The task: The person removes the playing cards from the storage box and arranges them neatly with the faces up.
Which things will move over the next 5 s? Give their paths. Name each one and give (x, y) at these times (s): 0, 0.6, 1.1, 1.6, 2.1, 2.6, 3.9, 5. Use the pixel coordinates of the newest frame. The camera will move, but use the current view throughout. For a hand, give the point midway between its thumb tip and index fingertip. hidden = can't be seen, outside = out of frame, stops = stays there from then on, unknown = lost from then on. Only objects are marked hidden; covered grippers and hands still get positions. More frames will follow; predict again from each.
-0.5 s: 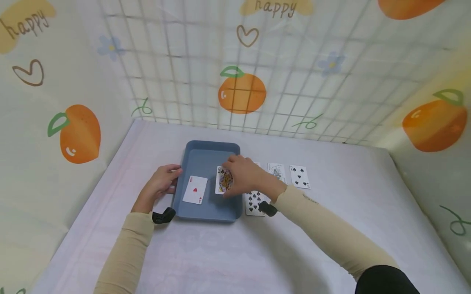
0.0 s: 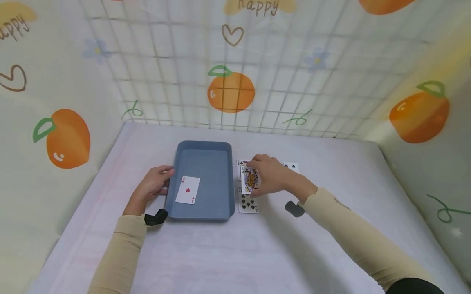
queen of spades card: (251, 180) (271, 189) (274, 196) stops
right hand: (262, 179) (283, 188) (285, 195) (284, 199) (282, 195) (265, 175) (204, 177) (198, 188)

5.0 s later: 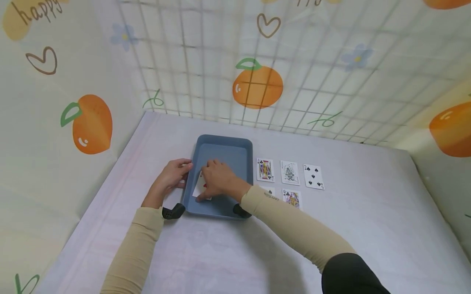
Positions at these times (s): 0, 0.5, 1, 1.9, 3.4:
ace of hearts card: (202, 187) (202, 186) (214, 180) (283, 182) (318, 205)
right hand: (217, 185) (217, 187) (228, 179) (293, 181) (327, 204)

